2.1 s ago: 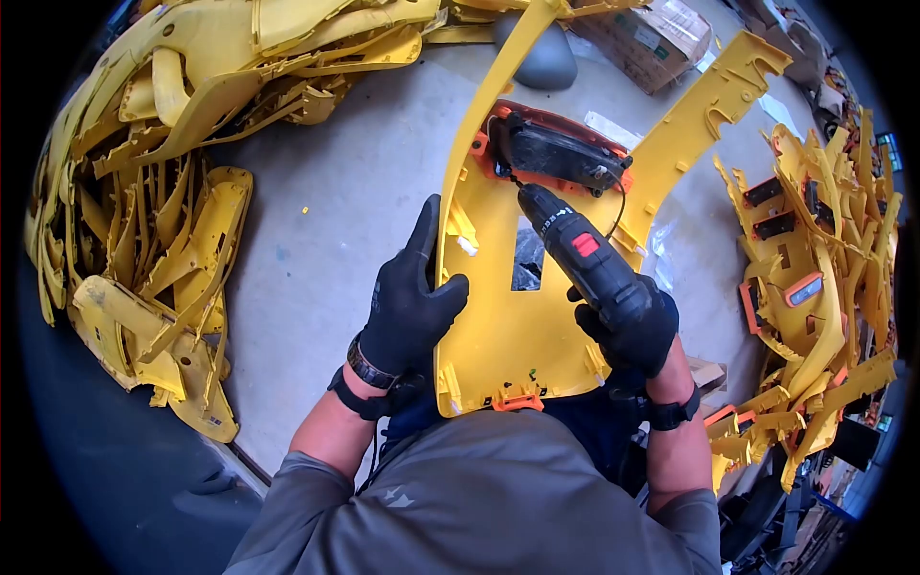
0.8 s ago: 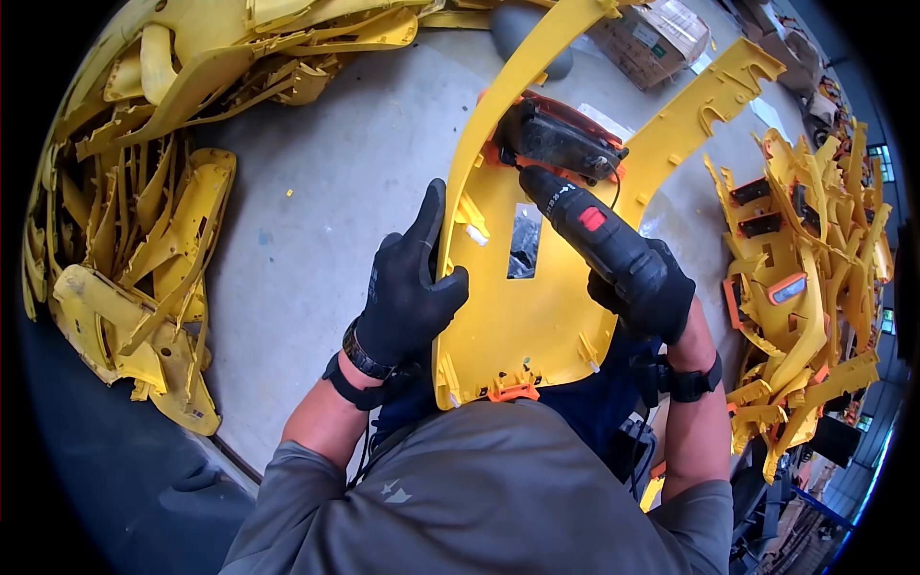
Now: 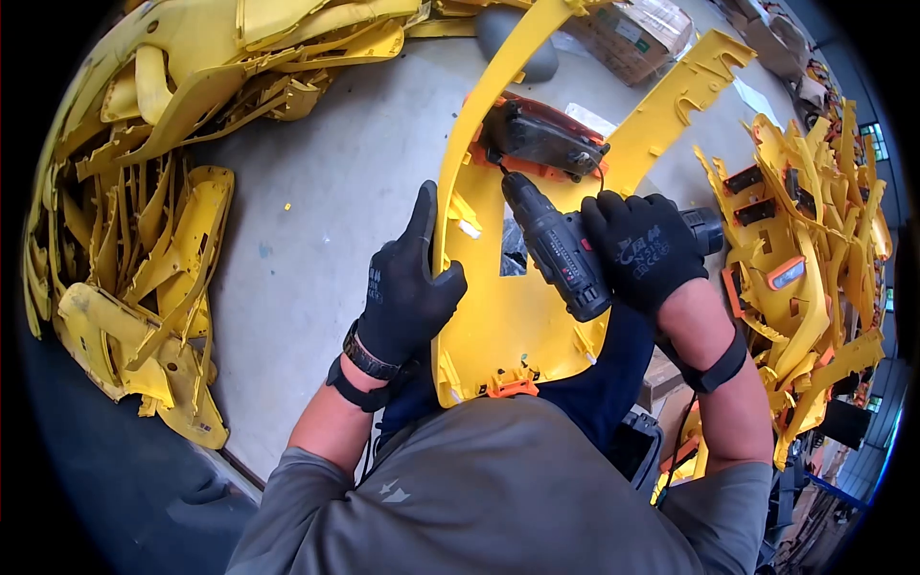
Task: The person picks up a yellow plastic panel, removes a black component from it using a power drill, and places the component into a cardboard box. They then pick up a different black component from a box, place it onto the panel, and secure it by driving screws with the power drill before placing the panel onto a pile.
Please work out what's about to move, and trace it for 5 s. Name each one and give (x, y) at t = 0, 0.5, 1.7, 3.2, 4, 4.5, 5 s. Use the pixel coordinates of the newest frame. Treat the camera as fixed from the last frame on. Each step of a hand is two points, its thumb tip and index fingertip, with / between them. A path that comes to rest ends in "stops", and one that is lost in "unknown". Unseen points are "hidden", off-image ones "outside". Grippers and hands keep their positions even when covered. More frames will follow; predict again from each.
yellow plastic panel with black headlight: (510, 259) (527, 254) (522, 240) stops
black cordless power drill: (568, 256) (636, 309) (667, 361) (667, 390) (651, 398) (653, 360) (617, 272)
small black screw: hidden hidden hidden (597, 319) (590, 316) (602, 252) (575, 182)
left hand: (448, 269)/(428, 185) (460, 282)/(451, 226) (532, 366)/(531, 363) (585, 308)/(593, 301) (586, 298)/(588, 292) (566, 254)/(560, 209) (477, 252)/(438, 171)
right hand: (605, 246)/(599, 223) (634, 354)/(629, 310) (649, 402)/(639, 362) (656, 443)/(659, 379) (652, 427)/(643, 399) (625, 397)/(637, 358) (585, 313)/(595, 265)

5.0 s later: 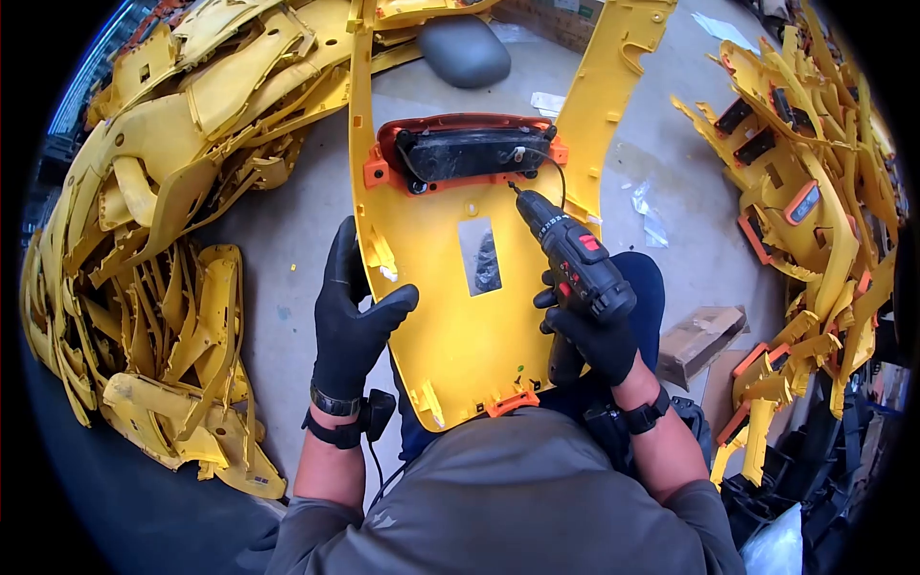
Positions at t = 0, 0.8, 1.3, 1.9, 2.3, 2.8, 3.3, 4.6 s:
yellow plastic panel with black headlight: (479, 256) (479, 256) (479, 256) (477, 256) (475, 257) (474, 256) (479, 265) (499, 238)
black cordless power drill: (582, 266) (578, 256) (579, 250) (580, 237) (578, 232) (574, 232) (605, 296) (671, 323)
small black screw: (510, 184) (504, 178) (503, 178) (498, 178) (494, 177) (493, 177) hidden hidden
left hand: (408, 290)/(361, 222) (407, 289)/(376, 230) (407, 306)/(377, 234) (401, 313)/(372, 236) (401, 316)/(372, 236) (401, 314)/(373, 236) (410, 304)/(371, 238) (522, 378)/(523, 376)
right hand: (555, 318)/(557, 264) (548, 305)/(551, 260) (552, 304)/(552, 254) (552, 288)/(554, 250) (553, 282)/(553, 242) (555, 282)/(554, 240) (586, 351)/(582, 292) (659, 369)/(636, 328)

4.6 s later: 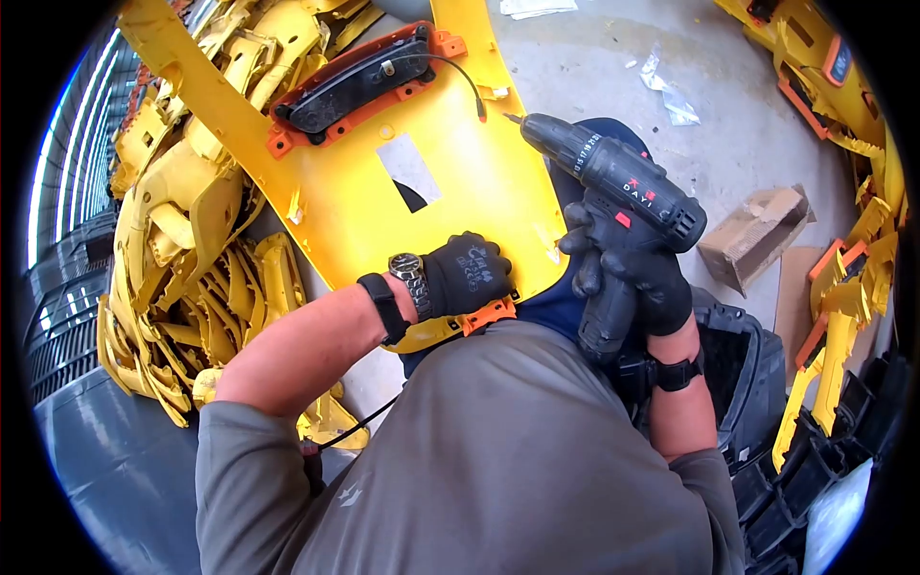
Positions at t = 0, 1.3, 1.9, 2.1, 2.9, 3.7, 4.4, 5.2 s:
black cordless power drill: (625, 194) (589, 236) (594, 231) (590, 230) (568, 229) (607, 144) (540, 61) (518, 52)
small black screw: hidden (431, 186) (430, 179) (429, 181) (407, 197) (435, 82) (427, 43) (421, 45)
left hand: (490, 291)/(494, 289) (419, 195)/(420, 179) (416, 195)/(421, 178) (415, 195)/(420, 179) (395, 208)/(397, 201) (321, 182)/(298, 130) (285, 187)/(263, 147) (293, 185)/(294, 154)
right hand: (610, 262)/(580, 209) (581, 340)/(557, 245) (579, 339)/(549, 257) (575, 336)/(550, 251) (562, 327)/(534, 246) (577, 246)/(558, 169) (525, 130)/(518, 95) (510, 119)/(504, 87)

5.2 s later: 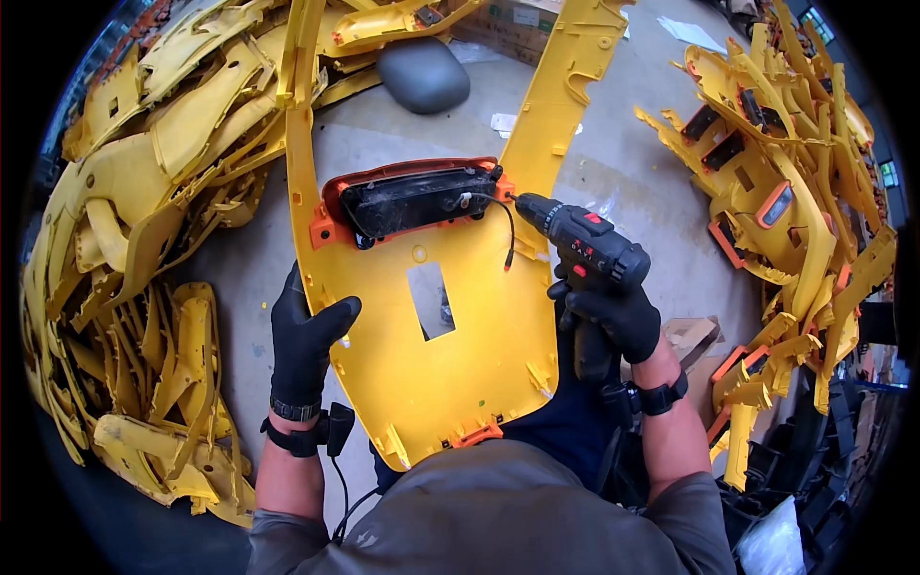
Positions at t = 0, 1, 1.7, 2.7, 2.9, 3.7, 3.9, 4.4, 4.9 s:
yellow plastic panel with black headlight: (431, 300) (423, 304) (432, 309) (356, 282) (340, 287) (349, 256) (348, 252) (368, 262) (363, 241)
black cordless power drill: (592, 244) (574, 241) (559, 255) (663, 320) (669, 324) (711, 405) (712, 409) (710, 402) (706, 475)
left hand: (352, 303)/(339, 254) (349, 310)/(331, 255) (353, 306)/(336, 254) (238, 307)/(226, 278) (227, 322)/(213, 298) (242, 283)/(242, 266) (246, 281)/(249, 263) (248, 278)/(253, 272) (272, 267)/(254, 238)
right hand: (575, 302)/(565, 264) (557, 294)/(542, 243) (552, 312)/(548, 273) (651, 346)/(626, 319) (659, 352)/(632, 327) (705, 417)/(692, 406) (707, 415)/(695, 408) (706, 406)/(697, 397) (692, 497)/(699, 472)

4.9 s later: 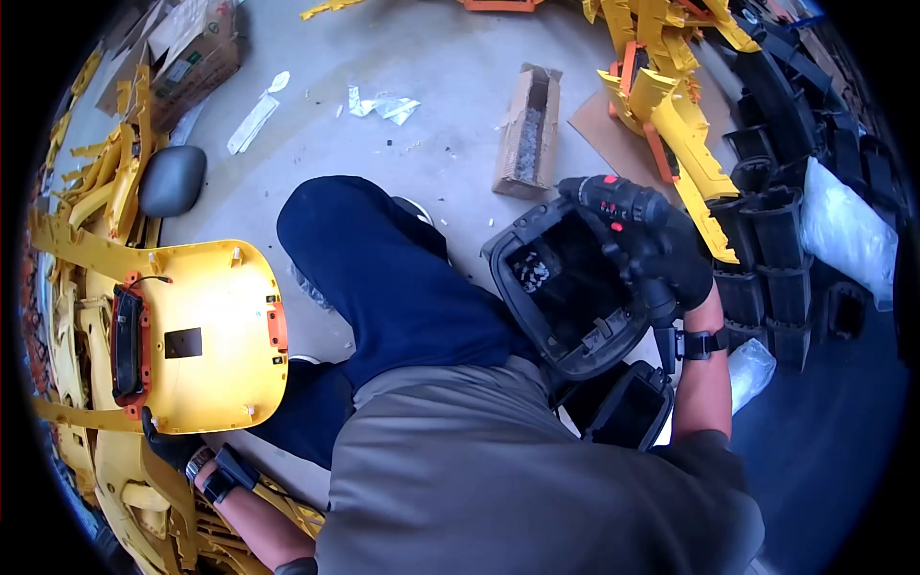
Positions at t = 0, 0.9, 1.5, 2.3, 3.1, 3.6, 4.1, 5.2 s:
yellow plastic panel with black headlight: (183, 342) (177, 350) (167, 355) (116, 307) hidden hidden hidden hidden
black cordless power drill: (628, 216) (574, 292) hidden hidden hidden hidden hidden hidden
left hand: (165, 408)/(148, 404) (149, 427)/(153, 406) (155, 437)/(145, 430) (105, 355)/(102, 343) unknown
right hand: (635, 259)/(618, 219) (545, 282)/(537, 276) (536, 262)/(532, 258) (261, 135)/(270, 116) unknown

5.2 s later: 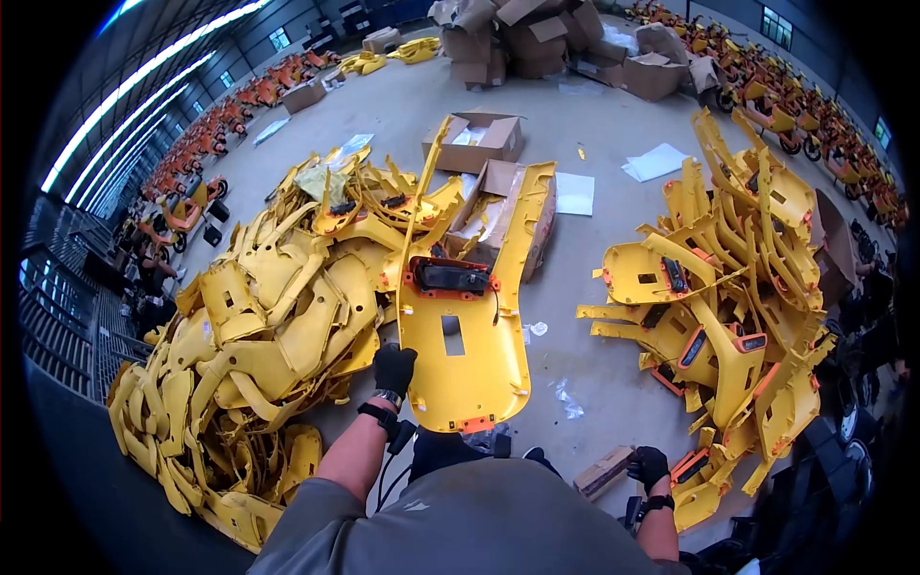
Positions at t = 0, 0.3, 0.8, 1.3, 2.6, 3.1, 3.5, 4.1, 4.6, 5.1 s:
yellow plastic panel with black headlight: (453, 335) (481, 313) (636, 238) (766, 271) (836, 360) (783, 276) (695, 245) (681, 235) (665, 223) (707, 253)
left hand: (411, 354)/(404, 357) (433, 329)/(427, 331) (580, 255)/(580, 255) (727, 250)/(723, 263) (724, 234)/(715, 240) (742, 218)/(741, 227) (646, 232)/(640, 224) (636, 228)/(627, 216) (629, 227)/(620, 216) (671, 239)/(666, 228)
right hand: (641, 449)/(636, 450) (621, 386)/(614, 391) (665, 305)/(656, 308) (773, 347)/(781, 337) (826, 407)/(824, 404) (816, 353)/(816, 346) (772, 259)/(772, 259) (646, 236)/(655, 243) (655, 242)/(660, 248) (768, 325)/(770, 325)

